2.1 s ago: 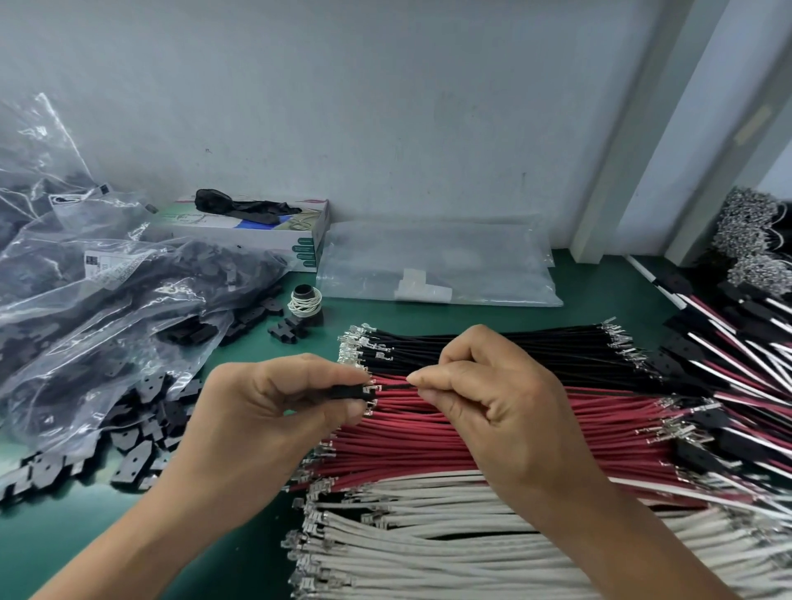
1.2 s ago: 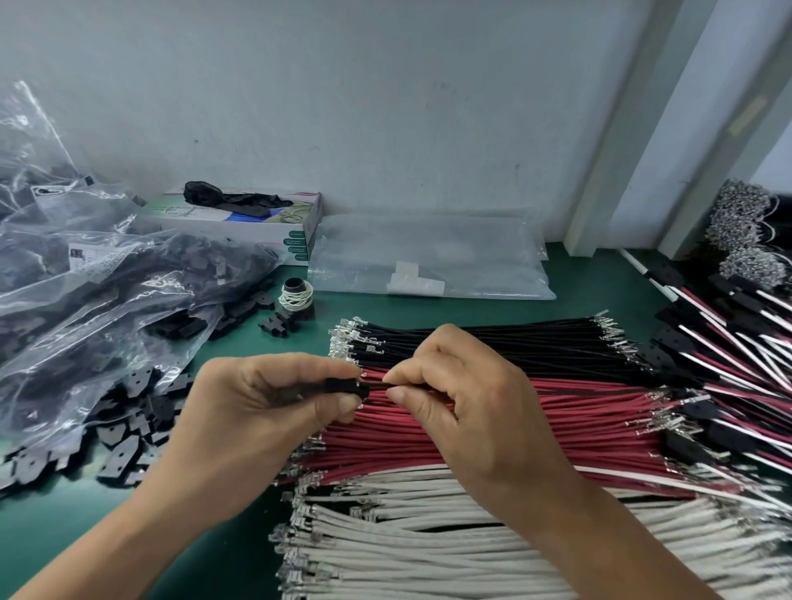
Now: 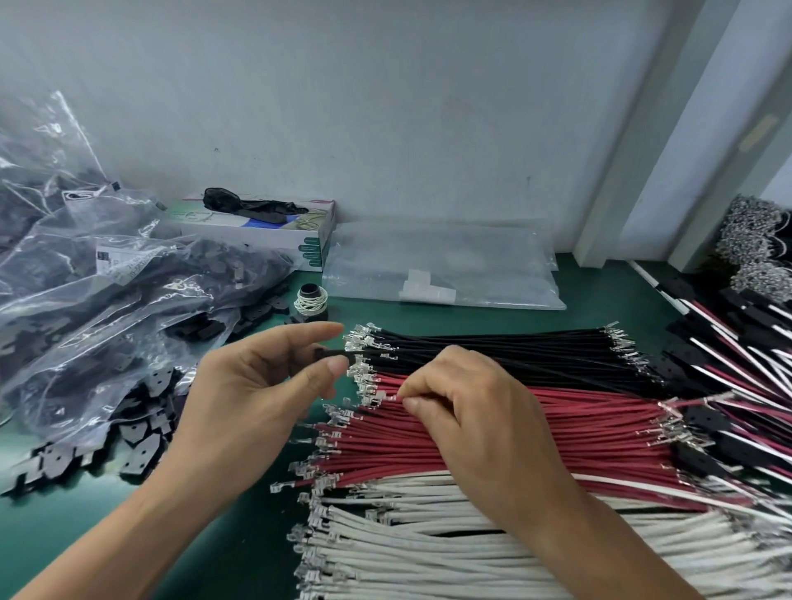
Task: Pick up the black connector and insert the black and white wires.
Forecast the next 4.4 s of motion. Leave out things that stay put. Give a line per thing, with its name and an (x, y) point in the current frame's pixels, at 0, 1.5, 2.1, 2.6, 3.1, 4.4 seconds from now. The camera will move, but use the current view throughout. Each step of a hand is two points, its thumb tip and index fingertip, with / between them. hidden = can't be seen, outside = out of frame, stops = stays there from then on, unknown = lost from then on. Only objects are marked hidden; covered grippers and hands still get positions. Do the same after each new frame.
black plastic connector: (324, 356) (361, 383) (363, 393) (344, 370) (344, 372) (351, 371)
red wire: (551, 408) (568, 411) (560, 404) (523, 380) (523, 382) (576, 383)
white wire: hidden hidden hidden hidden (369, 483) (609, 460)
left hand: (342, 368)/(341, 329) (361, 381)/(367, 376) (379, 414)/(382, 382) (366, 394)/(353, 360) (357, 395)/(347, 358) (373, 406)/(362, 360)
right hand: (402, 392)/(397, 398) (407, 364)/(402, 369) (409, 383)/(411, 389) (317, 558)/(323, 536) (390, 475)/(369, 452) (424, 369)/(413, 372)

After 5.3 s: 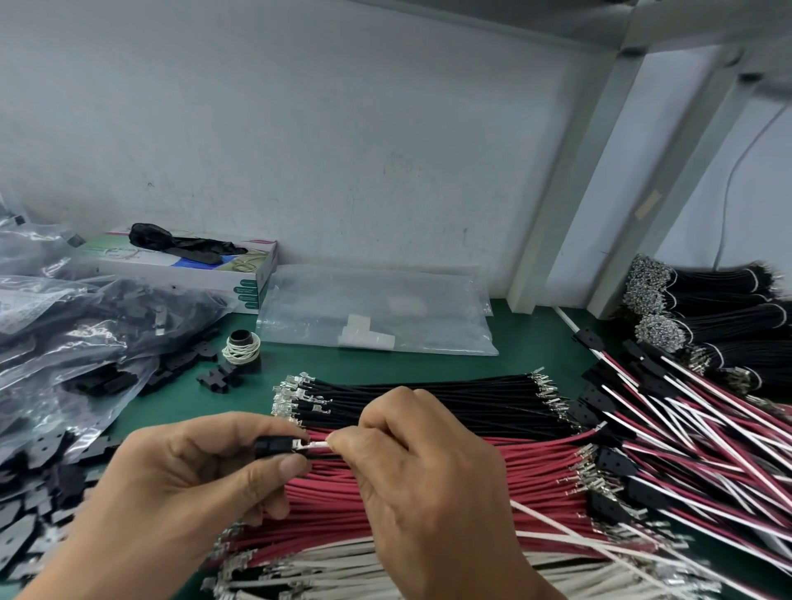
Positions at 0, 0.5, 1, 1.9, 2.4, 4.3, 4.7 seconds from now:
black plastic connector: (275, 445) (265, 435) (270, 450) (268, 452) (269, 462) hidden hidden
red wire: (505, 445) (502, 447) (496, 449) (493, 451) (473, 455) hidden hidden
white wire: (520, 507) (517, 514) (512, 506) (501, 516) (485, 515) hidden hidden
left hand: (293, 479)/(294, 427) (284, 477)/(289, 424) (291, 471)/(290, 426) (282, 494)/(279, 443) (291, 500)/(287, 453) unknown
right hand: (352, 428)/(345, 435) (337, 434)/(335, 433) (340, 436)/(337, 443) (329, 448)/(326, 449) (312, 449)/(311, 452) unknown

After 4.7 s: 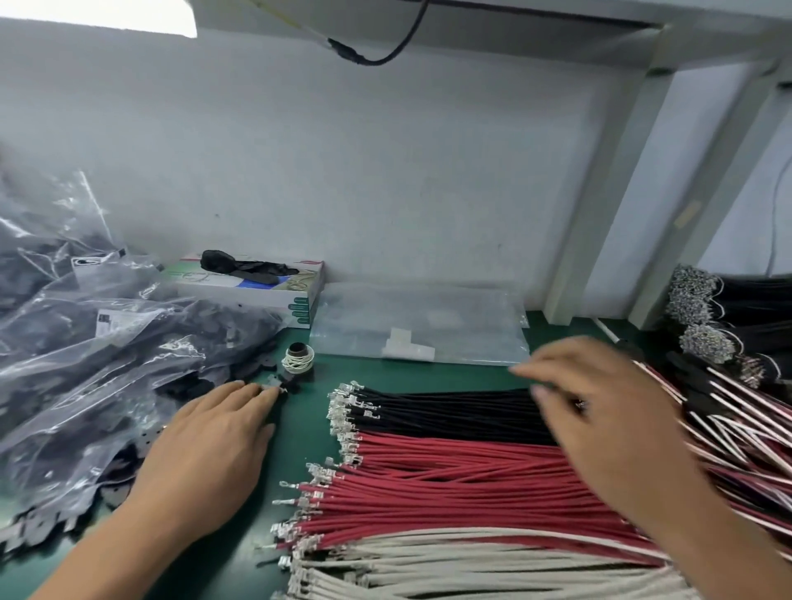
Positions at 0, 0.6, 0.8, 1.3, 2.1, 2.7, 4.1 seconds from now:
black plastic connector: hidden hidden (270, 418) (277, 400) (348, 447) (347, 447) (322, 419)
black wire: hidden hidden (395, 387) (413, 341) (401, 447) (388, 446) (500, 444)

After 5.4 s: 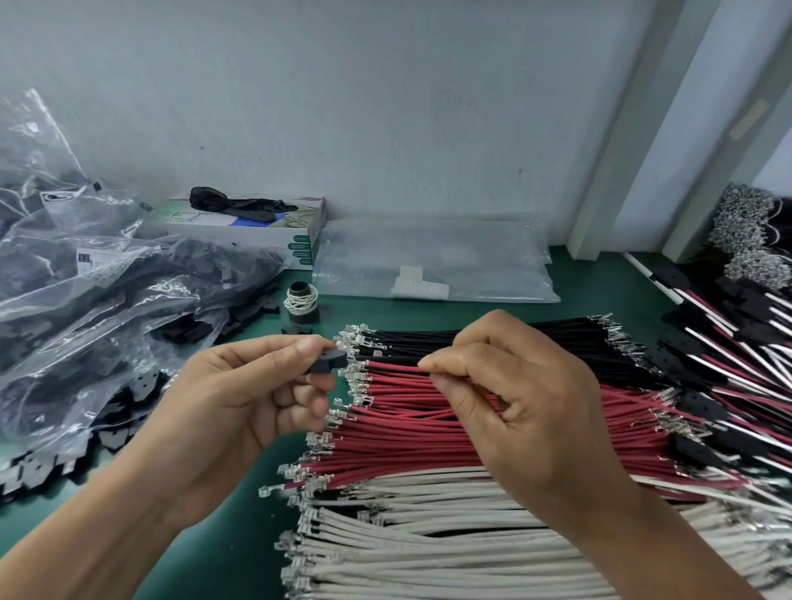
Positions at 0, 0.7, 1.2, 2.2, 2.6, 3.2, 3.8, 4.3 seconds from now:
black plastic connector: (327, 360) (340, 377) (362, 384) (331, 378) (328, 376) (336, 381) (338, 413) (344, 406)
black wire: (402, 358) (397, 375) (436, 378) (520, 385) (510, 388) hidden hidden hidden
red wire: (406, 369) (602, 421) (568, 422) (520, 392) (510, 391) (586, 421) (556, 437) (561, 427)
white wire: hidden hidden hidden (369, 541) (377, 490) (594, 449) (563, 452) (564, 444)
left hand: (326, 362)/(338, 360) (336, 378)/(337, 369) (375, 398)/(366, 369) (358, 400)/(357, 366) (354, 398)/(353, 363) (358, 421)/(362, 373) (394, 437)/(387, 404) (373, 433)/(382, 403)
right hand: (438, 362)/(428, 361) (414, 377)/(414, 382) (391, 378)/(393, 381) (361, 533)/(360, 496) (390, 487)/(395, 473) (414, 380)/(412, 380) (391, 400)/(394, 402) (395, 391)/(400, 398)

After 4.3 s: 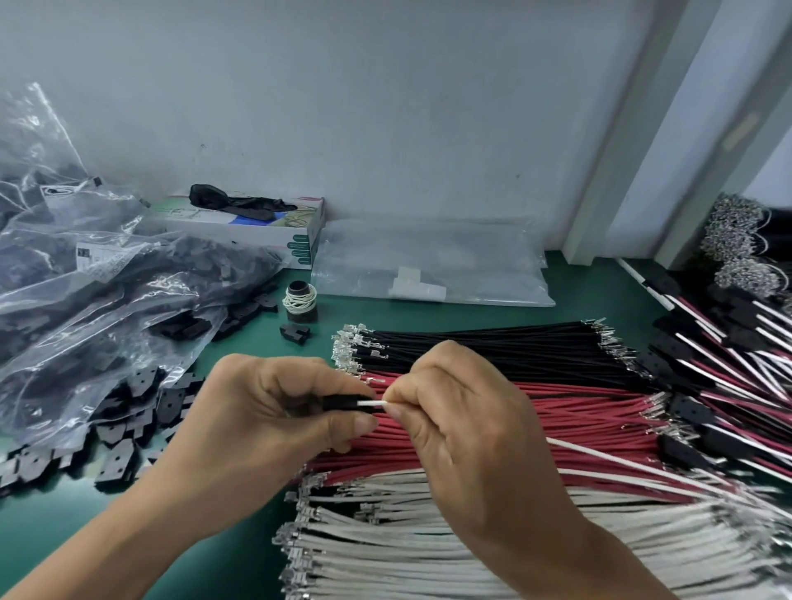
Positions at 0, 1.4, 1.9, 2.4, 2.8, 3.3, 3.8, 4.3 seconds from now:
black plastic connector: (343, 403) (779, 293) hidden hidden hidden hidden hidden hidden
black plastic connector: hidden hidden hidden hidden (266, 352) (359, 389) (368, 398) (366, 396)
red wire: (554, 427) outside hidden hidden hidden hidden hidden hidden
white wire: (557, 443) outside hidden hidden hidden hidden hidden hidden
black wire: hidden hidden (394, 339) (431, 191) (440, 375) (590, 415) (573, 424) (569, 417)
left hand: (371, 430)/(380, 401) (276, 389)/(283, 360) (279, 365)/(278, 368) (296, 382)/(295, 378) (299, 356)/(306, 329) (375, 417)/(379, 381) (371, 430)/(377, 385) (375, 417)/(380, 377)
right hand: (393, 389)/(398, 396) (773, 302)/(753, 287) (402, 340)/(407, 338) (466, 201)/(444, 187) (455, 376)/(453, 377) (426, 377)/(420, 386) (406, 386)/(402, 399) (405, 381)/(410, 392)

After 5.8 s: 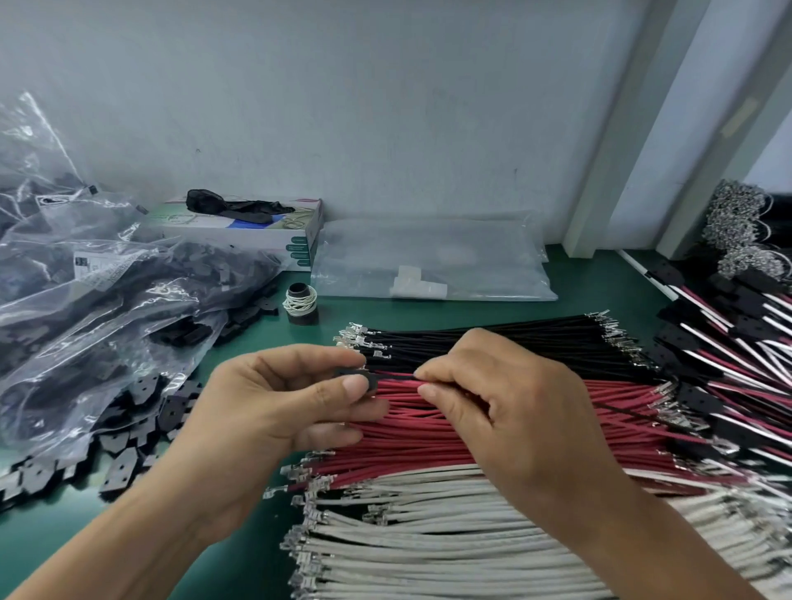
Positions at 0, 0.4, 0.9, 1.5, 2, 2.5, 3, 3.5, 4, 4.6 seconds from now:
black plastic connector: (356, 377) (337, 353) (343, 369) (347, 368) (362, 401) (352, 385) (350, 376) (349, 380) (349, 384) (334, 398)
black wire: (402, 375) (414, 362) (398, 366) (491, 398) (578, 429) (527, 406) hidden hidden hidden hidden
red wire: (406, 384) (414, 352) (404, 377) (579, 416) (585, 435) (539, 409) (590, 401) (595, 407) (590, 411) (561, 402)
white wire: hidden hidden hidden hidden hidden (398, 516) (480, 412) (609, 447) (604, 462) (577, 443)
left hand: (374, 402)/(361, 365) (320, 349)/(341, 350) (347, 363)/(351, 367) (381, 400)/(364, 355) (370, 421)/(380, 385) (366, 397)/(371, 371) (355, 405)/(361, 365) (359, 412)/(366, 369) (359, 415)/(369, 380) (366, 416)/(365, 383)
right hand: (425, 382)/(418, 381) (457, 353)/(430, 341) (438, 369)/(421, 364) (408, 380)/(400, 377) (409, 394)/(408, 405) (400, 499)/(401, 500) (427, 384)/(414, 387) (431, 378)/(420, 369) (413, 392)/(405, 382) (404, 370)/(406, 380)

